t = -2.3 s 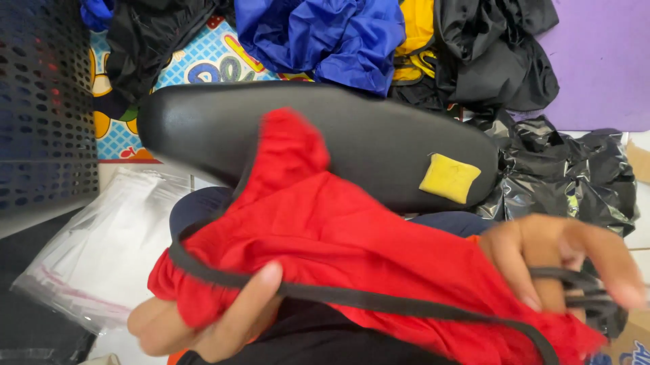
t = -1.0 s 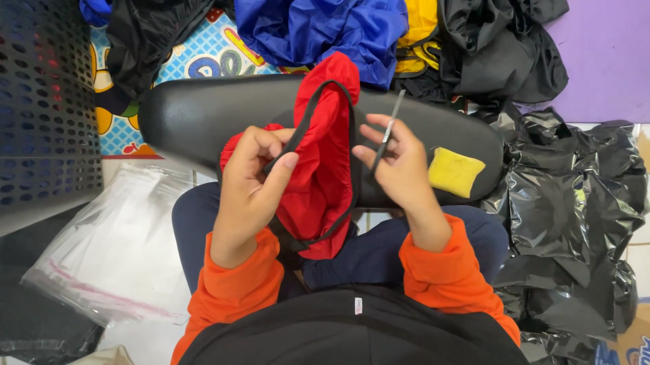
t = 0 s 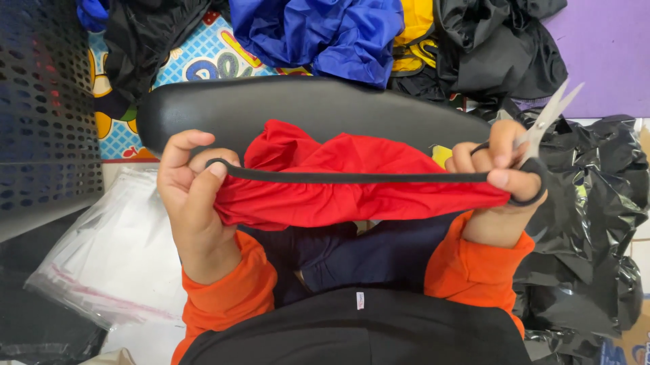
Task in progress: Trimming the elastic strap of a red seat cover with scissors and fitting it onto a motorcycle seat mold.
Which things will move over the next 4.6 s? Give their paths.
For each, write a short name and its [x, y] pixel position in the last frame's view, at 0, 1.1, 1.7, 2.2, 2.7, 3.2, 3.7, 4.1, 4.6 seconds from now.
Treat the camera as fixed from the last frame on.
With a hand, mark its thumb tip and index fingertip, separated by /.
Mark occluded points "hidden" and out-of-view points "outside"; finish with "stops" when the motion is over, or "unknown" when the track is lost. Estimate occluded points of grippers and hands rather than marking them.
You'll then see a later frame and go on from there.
red seat cover with black elastic: [340, 182] [318, 168] [340, 190] [337, 191] [366, 154] [345, 162] [307, 142] [277, 145] [327, 141]
black-handled scissors: [532, 142] [426, 149] [446, 152] [452, 166] [493, 170] [393, 207] [383, 193] [370, 181] [420, 168]
left hand: [217, 174]/[203, 141] [332, 171]/[323, 162] [303, 169]/[310, 172] [291, 167]/[293, 170] [327, 205]/[320, 196] [281, 154]/[261, 156] [243, 165]/[266, 130] [230, 176]/[196, 150] [330, 207]/[258, 153]
right hand: [499, 180]/[506, 166] [372, 169]/[387, 130] [397, 188]/[397, 160] [402, 186]/[406, 164] [446, 139]/[486, 138] [363, 238]/[357, 200] [351, 217]/[358, 175] [337, 189]/[342, 173] [386, 165]/[390, 145]

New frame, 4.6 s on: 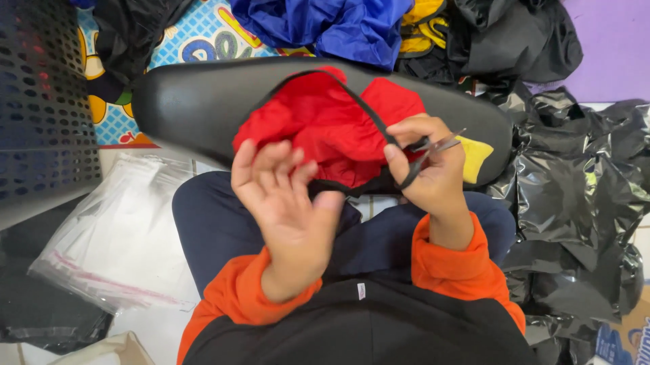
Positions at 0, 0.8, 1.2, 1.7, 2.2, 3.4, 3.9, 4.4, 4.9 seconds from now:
red seat cover with black elastic: [327, 127] [325, 135] [336, 158] [335, 159] [330, 146] [330, 162] [330, 157] stops
black-handled scissors: [427, 154] [380, 166] [450, 151] [444, 158] [439, 169] [390, 204] [392, 205] [390, 202] [384, 200]
left hand: [331, 199]/[252, 143] [307, 171]/[295, 155] [301, 157]/[288, 132] [318, 187]/[321, 121] [369, 205]/[372, 168] [354, 180]/[340, 173] [355, 181]/[344, 176] stops
right hand: [390, 151]/[395, 130] [363, 171]/[373, 142] [410, 138]/[424, 139] [391, 171]/[410, 164] [388, 185]/[407, 176] [373, 224]/[390, 209] [377, 220]/[393, 205] [376, 213]/[393, 202] [370, 206]/[392, 200]

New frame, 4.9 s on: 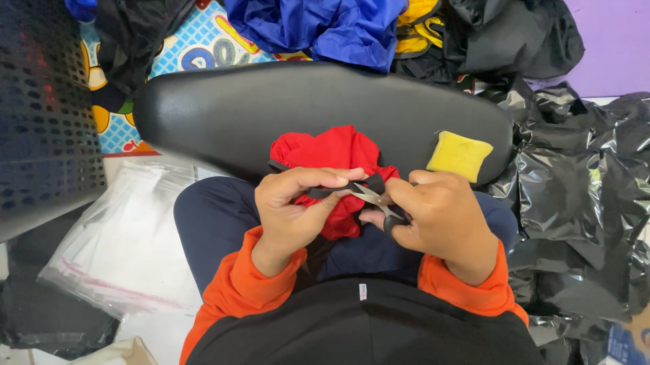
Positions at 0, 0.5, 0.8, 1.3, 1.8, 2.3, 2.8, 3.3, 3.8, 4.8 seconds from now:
red seat cover with black elastic: [327, 160] [327, 159] [326, 160] [326, 160] [327, 159] [326, 162] [328, 164] [327, 164] [329, 165] [332, 179]
black-handled scissors: [382, 204] [377, 201] [376, 201] [376, 201] [379, 200] [384, 204] [386, 208] [388, 211] [387, 206] [493, 155]
left hand: [353, 191]/[345, 184] [352, 185]/[342, 179] [353, 189]/[344, 181] [352, 188]/[343, 180] [354, 186]/[346, 183] [357, 188]/[348, 194] [357, 186]/[348, 198] [356, 192]/[349, 199] [358, 191]/[346, 192] [308, 167]/[329, 197]
right hand: [369, 210]/[390, 203] [362, 207]/[390, 199] [367, 201]/[388, 199] [366, 200]/[388, 200] [358, 212]/[389, 203] [365, 220]/[390, 210] [374, 223]/[397, 212] [372, 227]/[400, 217] [374, 213]/[396, 208] [459, 191]/[455, 160]

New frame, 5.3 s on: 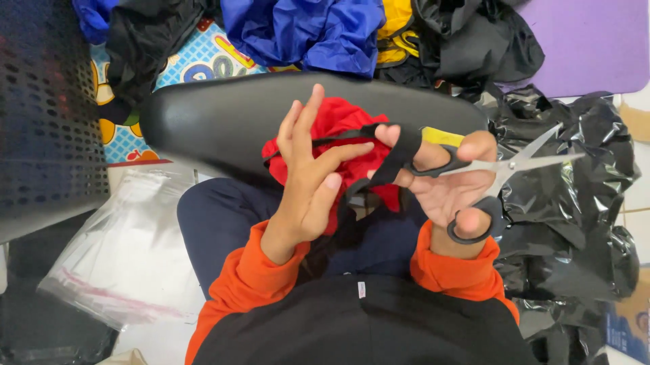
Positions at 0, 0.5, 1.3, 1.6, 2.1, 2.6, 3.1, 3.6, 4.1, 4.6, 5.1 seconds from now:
red seat cover with black elastic: [335, 147] [339, 215] [284, 231] [288, 211] [289, 171] [329, 193] [384, 162] [296, 140] [279, 137] [282, 138] [287, 136]
black-handled scissors: [498, 170] [473, 140] hidden hidden [365, 204] [361, 203] [356, 202] stops
yellow sponge: [440, 148] [440, 148] [417, 194] [400, 197] [370, 202] stops
left hand: [342, 179]/[369, 145] [343, 213]/[336, 226] [279, 208]/[288, 205] [282, 202]/[294, 186] [301, 153]/[306, 173] [309, 217]/[325, 220] [195, 169]/[202, 155] [148, 126]/[149, 126] [135, 97]/[130, 98] [144, 156]/[154, 161] [197, 135]/[197, 124]
right hand: [471, 226]/[467, 160] [437, 147]/[460, 117] [374, 210]/[383, 196] [382, 217]/[392, 200] [375, 202]/[375, 201] [394, 203]/[402, 189] [548, 93]/[519, 88] [415, 100]/[414, 85] [402, 109]/[392, 105] [406, 113]/[394, 112] [405, 119]/[393, 115]

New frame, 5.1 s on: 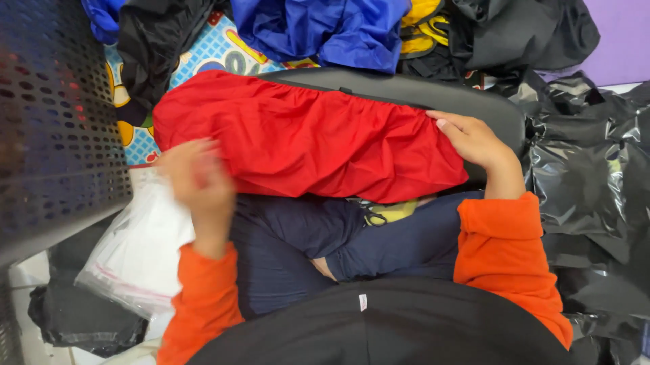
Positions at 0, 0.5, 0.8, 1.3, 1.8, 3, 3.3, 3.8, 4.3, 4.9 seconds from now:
red seat cover with black elastic: [310, 140] [341, 145] [349, 141] [353, 136] [356, 130] [350, 132] [342, 138] [342, 131] stops
left hand: [211, 151]/[211, 138] [359, 123]/[364, 99] [369, 117]/[370, 90] [385, 109]/[386, 78] [384, 67]/[374, 69] [355, 170]/[354, 166] [364, 211]/[362, 201] [387, 193]/[391, 185] [385, 196]/[385, 194] [355, 209]/[364, 203]
right hand: [441, 122]/[427, 116] [509, 126]/[499, 108] [531, 117]/[535, 93] [553, 121]/[556, 89] [550, 139]/[536, 125] [518, 195]/[539, 153] [488, 191]/[539, 152] [495, 169]/[542, 139] [496, 185]/[524, 155] [503, 177]/[515, 166]

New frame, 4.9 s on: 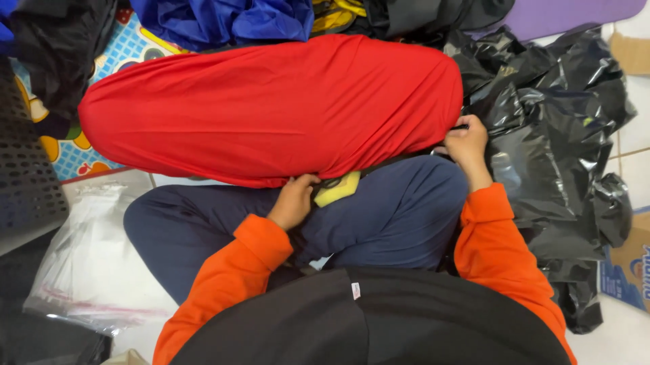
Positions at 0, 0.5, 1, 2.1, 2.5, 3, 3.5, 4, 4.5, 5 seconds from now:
yellow sponge: [338, 190] [338, 190] [320, 195] [334, 96] [294, 138] [292, 133] [304, 103] [327, 45] [336, 17] outside
left hand: [309, 189]/[317, 181] [312, 176]/[304, 179] [299, 174]/[298, 104] [306, 165]/[324, 147] [308, 165]/[317, 149] [309, 167]/[320, 150] [308, 164]/[319, 144] [300, 162]/[322, 142] [310, 162]/[323, 139] [310, 160]/[322, 139]
right hand: [445, 134]/[454, 121] [339, 189]/[335, 181] [342, 189]/[334, 187] [348, 107]/[343, 94] [299, 152]/[299, 132] [302, 144]/[298, 122] [308, 113]/[319, 90] [321, 49]/[340, 30] [339, 23]/[358, 12] [432, 27]/[443, 1]

